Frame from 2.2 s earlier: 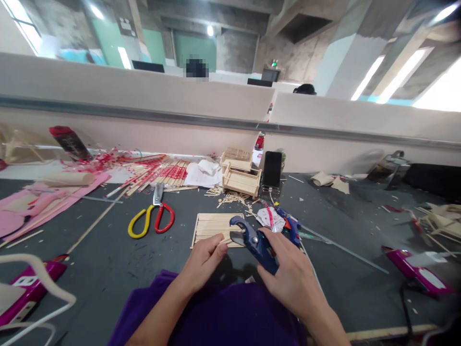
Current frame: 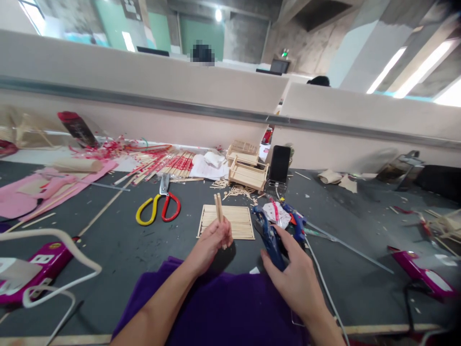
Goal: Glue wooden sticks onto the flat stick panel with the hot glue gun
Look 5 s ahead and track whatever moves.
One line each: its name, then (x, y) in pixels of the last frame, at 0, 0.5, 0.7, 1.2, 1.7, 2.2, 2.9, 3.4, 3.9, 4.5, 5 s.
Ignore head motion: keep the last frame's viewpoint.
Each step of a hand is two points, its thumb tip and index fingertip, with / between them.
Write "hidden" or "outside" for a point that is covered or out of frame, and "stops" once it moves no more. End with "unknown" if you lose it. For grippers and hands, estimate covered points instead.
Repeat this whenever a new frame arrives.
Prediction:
dark blue cutting pliers: (269, 239) (274, 241) (274, 241) (266, 235) (264, 236) (266, 239) (264, 240) (272, 231) (247, 233) (195, 162) (159, 165)
small bunch of wooden sticks: (220, 213) (230, 227) (231, 228) (235, 234) (237, 243) (238, 245) (239, 246) (191, 211) (187, 213) (183, 208) (162, 205)
left hand: (227, 221)/(227, 233) (237, 237)/(238, 247) (238, 239)/(238, 249) (241, 243)/(243, 257) (242, 246)/(245, 261) (241, 249)/(245, 264) (243, 250)/(246, 266) (197, 207)/(199, 213) (188, 209)/(189, 208) (191, 207)/(196, 214) (167, 208)/(178, 214)
right hand: (268, 251)/(270, 226) (272, 254)/(274, 228) (273, 251)/(275, 227) (272, 252)/(269, 222) (278, 249)/(268, 220) (285, 250)/(268, 222) (283, 249)/(272, 233) (262, 243)/(267, 223) (244, 243)/(248, 224) (185, 171)/(194, 161) (155, 175)/(172, 168)

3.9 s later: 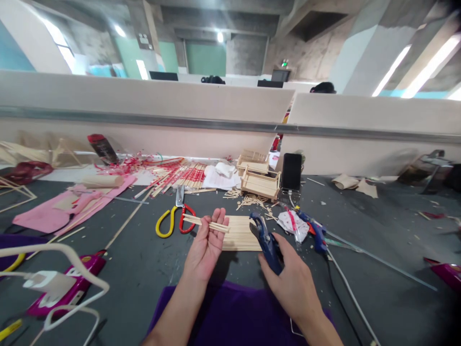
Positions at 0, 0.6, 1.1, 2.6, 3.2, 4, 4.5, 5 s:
dark blue cutting pliers: (267, 244) (219, 176) (178, 178) (188, 194) stops
small bunch of wooden sticks: (206, 224) (203, 220) (184, 217) (225, 215) (228, 233) (218, 232) (219, 237) (219, 239)
left hand: (206, 220)/(209, 219) (211, 219)/(215, 225) (189, 220)/(199, 226) (232, 227)/(226, 232) (237, 244)/(233, 249) (224, 238)/(221, 241) (224, 244)/(220, 248) (224, 246)/(221, 248)
right hand: (266, 255)/(268, 235) (207, 185)/(213, 174) (172, 188)/(187, 180) (249, 287)/(240, 288) (260, 234)/(256, 236) (273, 241)/(269, 244) (274, 245)/(269, 248) (273, 245)/(270, 248)

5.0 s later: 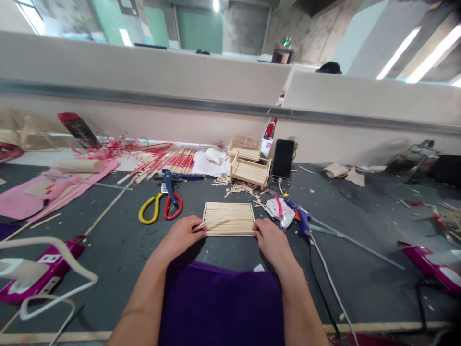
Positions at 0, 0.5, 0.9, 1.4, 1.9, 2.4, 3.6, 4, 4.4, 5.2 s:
small bunch of wooden sticks: (203, 226) (204, 226) (204, 226) (205, 225) (204, 225) (204, 225) (205, 224) (204, 224) (204, 224) (186, 207)
left hand: (208, 233)/(205, 235) (208, 232)/(203, 235) (207, 233)/(203, 235) (207, 232)/(203, 235) (207, 233)/(203, 235) (207, 233)/(203, 235) (207, 230)/(203, 234) (207, 231)/(203, 233) (208, 231)/(202, 234) (183, 214)/(185, 211)

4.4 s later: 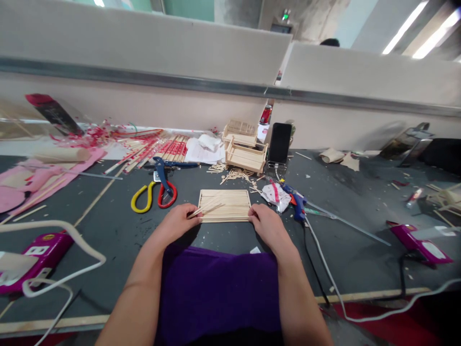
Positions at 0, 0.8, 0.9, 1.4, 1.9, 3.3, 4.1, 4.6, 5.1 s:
small bunch of wooden sticks: (199, 211) (179, 195) (181, 199) (172, 204) stops
thin wooden stick: (225, 218) (223, 218) (224, 218) (225, 213) (232, 203) (225, 214) (227, 210) (198, 191) (190, 194)
thin wooden stick: (225, 220) (224, 220) (225, 219) (226, 214) (235, 193) (227, 214) (229, 216) (230, 206) (230, 212)
left hand: (203, 218)/(198, 221) (176, 202)/(179, 199) (177, 205)/(178, 199) (206, 209)/(208, 208) (199, 211)/(202, 211) (210, 213)/(214, 214) (208, 213)/(215, 213) (184, 201)/(186, 203) (218, 214)/(222, 217)
right hand: (253, 217)/(250, 218) (252, 216)/(250, 218) (252, 216)/(250, 219) (255, 213)/(251, 216) (258, 207)/(254, 209) (252, 208)/(248, 208) stops

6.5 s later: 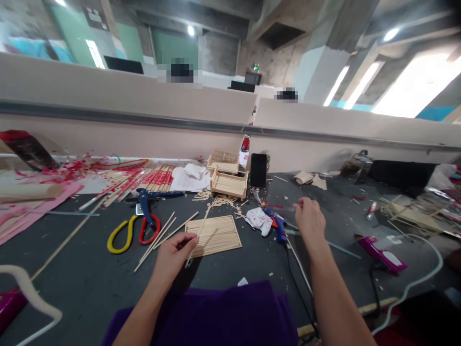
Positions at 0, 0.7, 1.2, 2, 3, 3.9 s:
thin wooden stick: (198, 235) (199, 234) (232, 224) (216, 227) (198, 241) (205, 243)
blue hot glue gun: (279, 224) (287, 219) (289, 222) (286, 221) (264, 253) (262, 254)
left hand: (199, 238)/(199, 237) (199, 238)/(199, 238) (237, 224)/(236, 222) (220, 232)/(216, 234) (194, 237)/(196, 238) (199, 242)/(201, 245)
right hand: (297, 205)/(299, 204) (291, 227)/(290, 226) (290, 227)/(288, 229) (278, 231)/(274, 226) (257, 259)/(258, 265) (257, 262)/(259, 267)

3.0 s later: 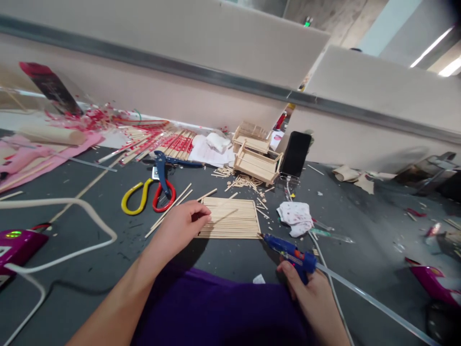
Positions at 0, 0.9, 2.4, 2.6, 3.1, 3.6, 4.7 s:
blue hot glue gun: (294, 257) (289, 256) (282, 255) (278, 254) (268, 251) (255, 249) (230, 244)
left hand: (210, 217)/(211, 218) (215, 223)/(216, 227) (213, 223)/(215, 227) (213, 223)/(215, 227) (211, 222)/(213, 226) (210, 220)/(213, 224) (206, 218)/(210, 222)
right hand: (283, 262)/(279, 265) (281, 263)/(279, 266) (276, 261)/(273, 262) (273, 260)/(270, 262) (262, 258)/(261, 255) (251, 257)/(253, 257) (231, 255)/(230, 248)

